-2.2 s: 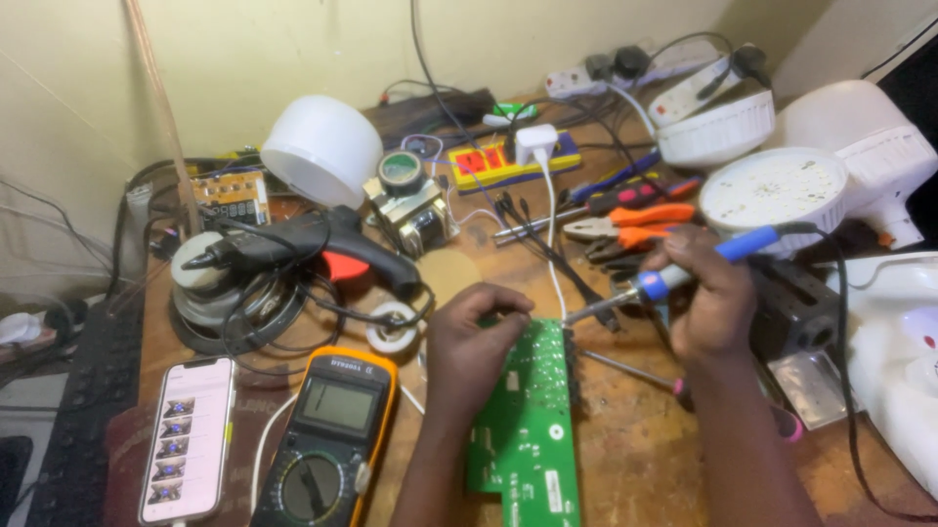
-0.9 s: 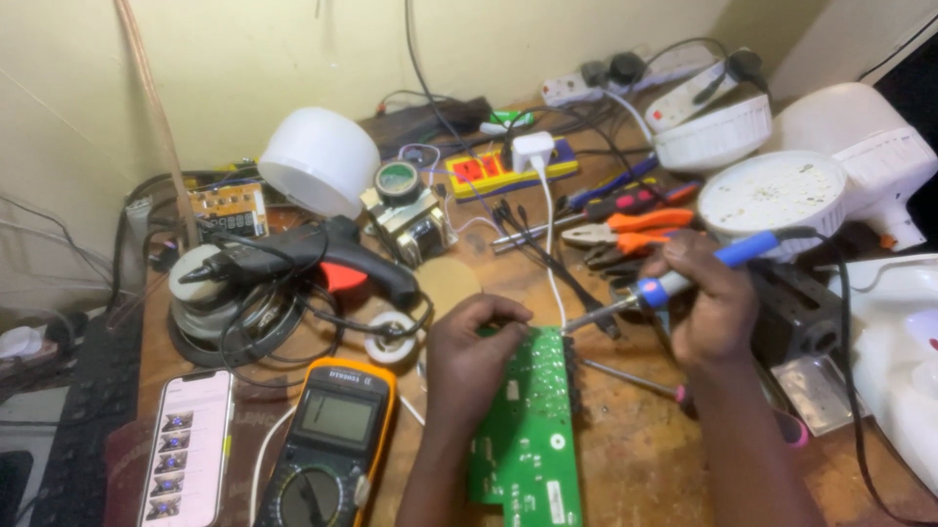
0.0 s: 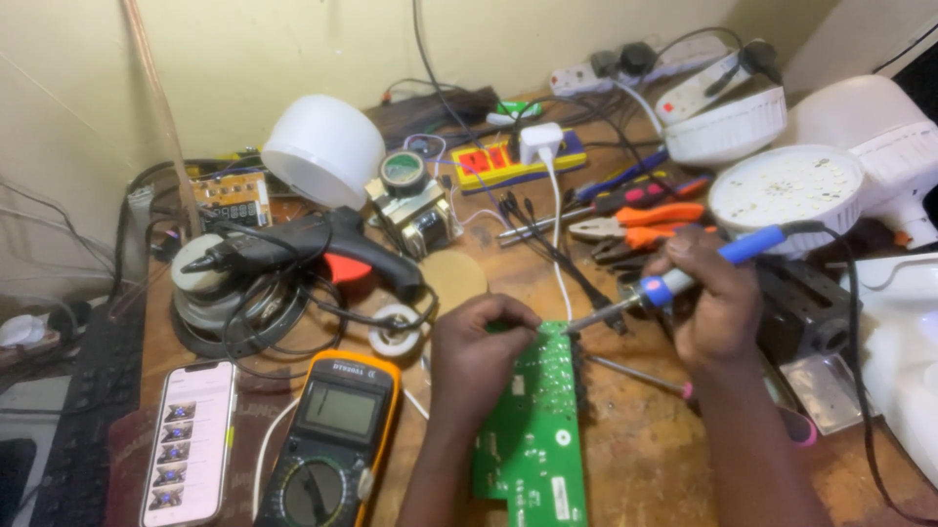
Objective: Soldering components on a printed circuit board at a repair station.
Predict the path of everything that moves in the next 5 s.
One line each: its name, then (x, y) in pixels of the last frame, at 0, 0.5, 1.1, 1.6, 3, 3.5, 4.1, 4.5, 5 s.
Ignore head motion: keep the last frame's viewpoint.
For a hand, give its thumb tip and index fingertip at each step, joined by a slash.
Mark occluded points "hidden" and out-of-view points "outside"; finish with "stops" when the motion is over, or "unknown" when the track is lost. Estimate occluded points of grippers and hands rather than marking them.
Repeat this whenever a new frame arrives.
blue and grey soldering iron: (677, 280) (674, 280) (678, 287) (681, 295) (681, 292) (686, 297) stops
right hand: (680, 242)/(667, 267) (677, 242)/(659, 269) (674, 257)/(662, 276) (673, 272)/(661, 287) (677, 259)/(664, 281) (680, 275)/(670, 297) (687, 270)/(672, 291) stops

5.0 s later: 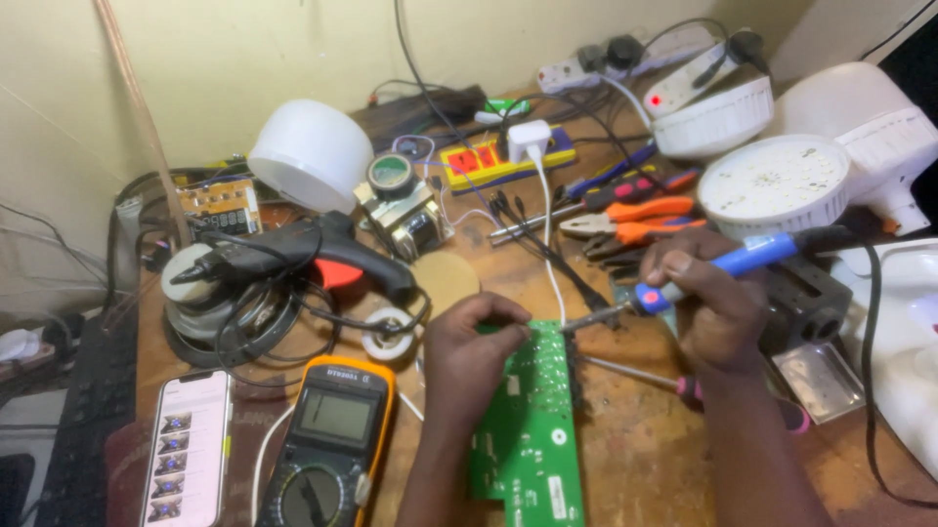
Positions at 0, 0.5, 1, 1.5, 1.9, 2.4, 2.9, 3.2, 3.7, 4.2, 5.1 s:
blue and grey soldering iron: (679, 290) (679, 290) (681, 292) (681, 289) (680, 289) (679, 290) (693, 271) (714, 370) (684, 414) (674, 420) (670, 433)
left hand: (525, 331)/(529, 321) (524, 332)/(525, 320) (524, 332)/(527, 320) (523, 333)/(526, 321) (523, 332)/(526, 320) (524, 332)/(525, 314) (525, 330)/(526, 312) (513, 325)/(513, 311) (512, 335)/(513, 325) (514, 341)/(518, 330) (523, 347)/(528, 340)
right hand: (675, 263)/(668, 282) (676, 266)/(667, 288) (677, 267)/(667, 284) (674, 261)/(662, 278) (675, 263)/(661, 278) (675, 265)/(660, 282) (704, 234)/(676, 259) (731, 350)/(689, 341) (696, 407)/(675, 378) (683, 414)/(662, 387) (679, 434)/(667, 400)

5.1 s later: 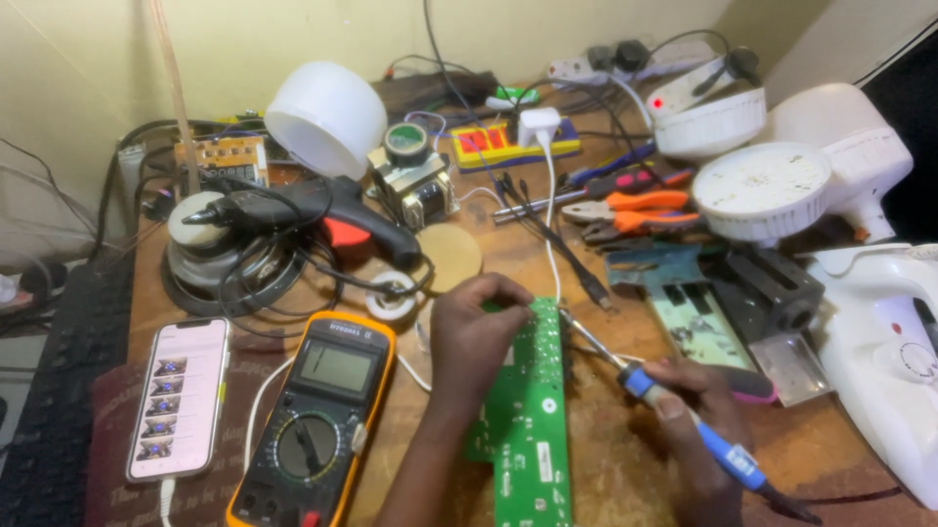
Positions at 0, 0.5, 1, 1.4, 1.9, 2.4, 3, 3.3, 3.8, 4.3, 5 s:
blue and grey soldering iron: (658, 400) (652, 405) (648, 412) (655, 407) (642, 415) (648, 411) (655, 416) (647, 419) (635, 424) (646, 440) (635, 443)
short piece of solder wire: (536, 309) (536, 311) (538, 310) (537, 309) (537, 308) (529, 311) (537, 331) (536, 329) stops
left hand: (527, 312)/(532, 305) (523, 314)/(530, 306) (526, 313)/(533, 306) (526, 312)/(534, 304) (524, 311)/(532, 305) (513, 317)/(523, 306) (523, 333)/(530, 317) stops
right hand: (667, 399)/(656, 371) (660, 405)/(647, 378) (651, 412)/(643, 388) (666, 409)/(655, 381) (643, 414)/(634, 391) (648, 413)/(638, 386) (653, 412)/(645, 390) (650, 417)/(637, 397) (637, 426)/(630, 402) (651, 443)/(641, 419) (634, 449)/(621, 426)

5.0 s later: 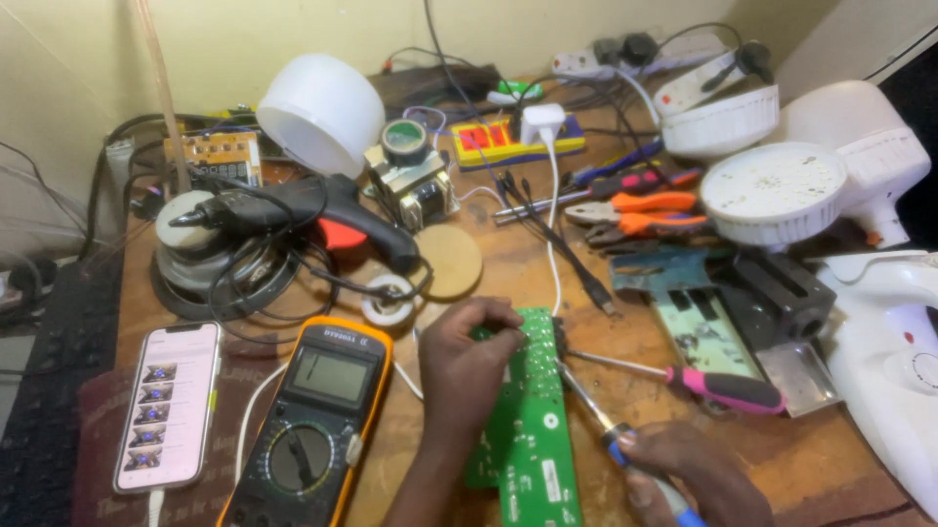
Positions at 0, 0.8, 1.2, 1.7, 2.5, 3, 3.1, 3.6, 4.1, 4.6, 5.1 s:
blue and grey soldering iron: (639, 463) (647, 467) (647, 471) (645, 470) (677, 444) (677, 444) (677, 443) (675, 443) (678, 453) (681, 450) (691, 453)
short piece of solder wire: (531, 335) (531, 334) (528, 335) (528, 335) (543, 368) (540, 369) (540, 367) (537, 364) (520, 347) stops
left hand: (516, 340)/(521, 325) (515, 336)/(521, 320) (516, 338)/(522, 321) (515, 338)/(521, 324) (522, 368)/(536, 358) (527, 371)/(539, 359) (527, 371)/(541, 360) (523, 366)/(533, 350) (503, 351)/(515, 344) stops
right hand: (637, 470)/(624, 443) (656, 477)/(646, 444) (652, 481)/(643, 453) (651, 480)/(632, 452) (672, 453)/(647, 421) (671, 449)/(650, 423) (674, 453)/(650, 423) (672, 450)/(649, 423) (674, 457)/(654, 428) (679, 457)/(657, 427) (693, 460)/(671, 427)

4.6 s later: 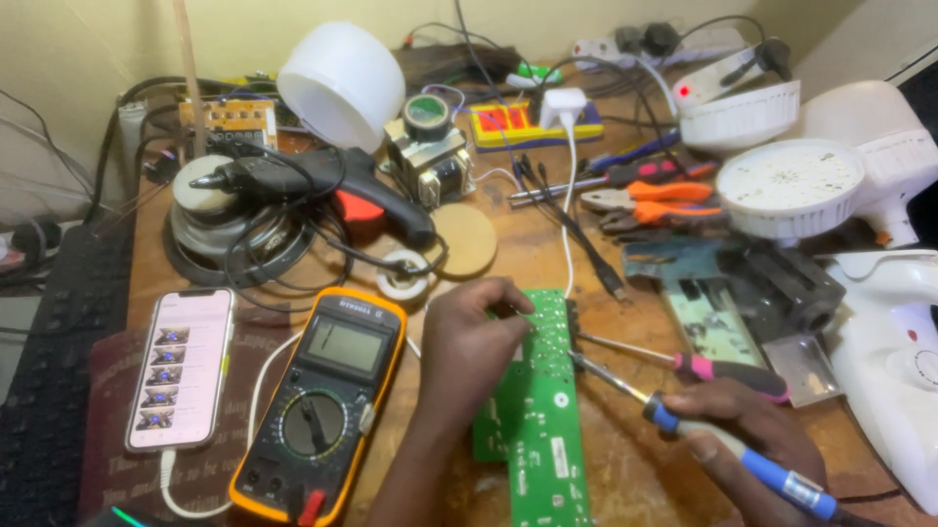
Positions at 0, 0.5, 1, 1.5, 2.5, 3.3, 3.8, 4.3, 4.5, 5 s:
blue and grey soldering iron: (693, 429) (702, 433) (703, 438) (699, 427) (740, 388) (768, 397) (718, 326) (688, 347) stops
short piece of solder wire: (536, 324) (537, 322) (536, 321) (523, 307) hidden (475, 357) (495, 386) (513, 387) (514, 383) (517, 377)
left hand: (518, 327)/(532, 317) (519, 327)/(533, 317) (522, 326)/(534, 311) (508, 310)/(516, 301) (502, 301)/(508, 287) (454, 358)/(469, 349) (482, 391)/(503, 388) (496, 396)/(517, 383) (501, 391)/(516, 381) (503, 387)/(515, 377)
right hand: (692, 435)/(670, 406) (704, 439)/(683, 408) (703, 448)/(679, 419) (693, 432)/(676, 404) (745, 375)/(710, 358) (743, 409)/(761, 377) (706, 328)/(698, 312) (674, 355)/(674, 338) stops

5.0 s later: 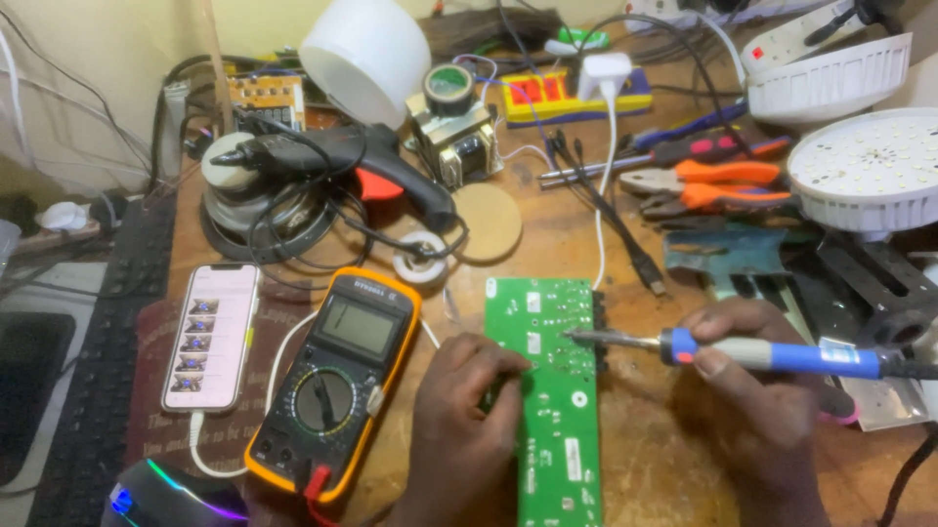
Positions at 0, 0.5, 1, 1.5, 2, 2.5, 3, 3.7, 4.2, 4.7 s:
short piece of solder wire: (528, 373) (536, 358) (554, 341) (554, 341) (553, 341) (510, 341) (503, 344) (496, 342) stops
left hand: (513, 382)/(526, 373) (522, 362)/(524, 362) (531, 346)/(529, 359) (535, 342)/(531, 353) (536, 342)/(531, 354) (493, 348)/(493, 353) (490, 350)/(493, 350) (486, 352)/(482, 346) stops
right hand: (707, 358)/(708, 336) (700, 379)/(703, 358) (704, 371)/(706, 352) (700, 374)/(705, 352) (700, 373)/(703, 350) (709, 373)/(709, 350) (705, 358)/(708, 333) (703, 365)/(704, 336) (698, 368)/(698, 343) (697, 369)/(702, 344)

